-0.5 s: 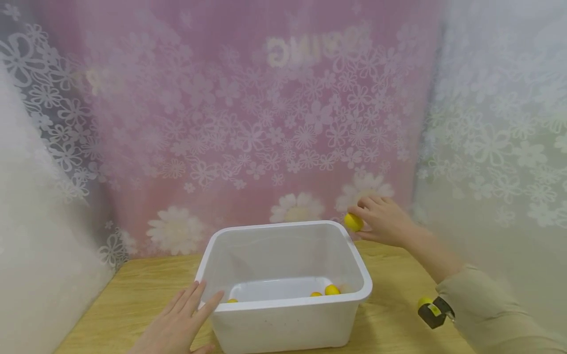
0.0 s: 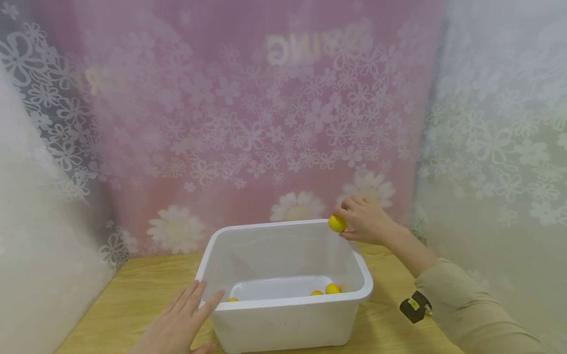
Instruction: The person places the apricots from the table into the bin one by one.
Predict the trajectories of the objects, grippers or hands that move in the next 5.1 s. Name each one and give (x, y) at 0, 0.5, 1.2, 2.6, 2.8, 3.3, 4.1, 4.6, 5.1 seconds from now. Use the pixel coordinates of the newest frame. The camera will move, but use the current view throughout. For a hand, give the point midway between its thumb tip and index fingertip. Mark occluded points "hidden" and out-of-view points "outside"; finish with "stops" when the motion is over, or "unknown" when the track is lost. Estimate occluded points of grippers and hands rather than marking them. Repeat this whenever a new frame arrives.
yellow apricot: (338, 223) (324, 257) (320, 275) stops
yellow apricot: (428, 304) (428, 304) (428, 304) (428, 304) (428, 304) (428, 304) (427, 304) (428, 299) (423, 283)
right hand: (343, 225) (337, 222) (366, 230) (423, 279) (425, 285) (426, 298) (430, 309) (428, 303) (425, 287)

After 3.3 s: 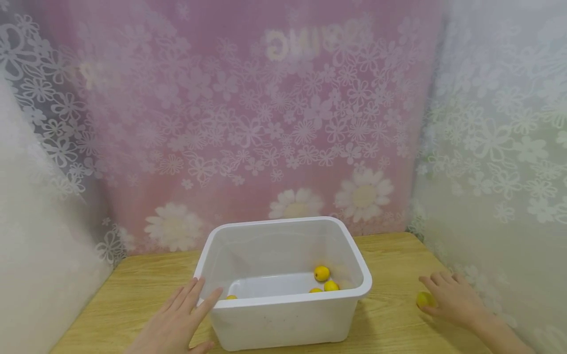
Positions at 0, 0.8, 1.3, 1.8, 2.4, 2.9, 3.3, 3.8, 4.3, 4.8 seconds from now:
yellow apricot: (425, 301) (425, 300) (426, 295) (421, 279) (402, 252) (382, 233) (365, 223) (341, 223) (334, 227) hidden
right hand: (423, 294) (427, 305) (426, 299) (422, 283) (403, 254) (384, 235) (368, 225) (345, 226) (337, 228) unknown

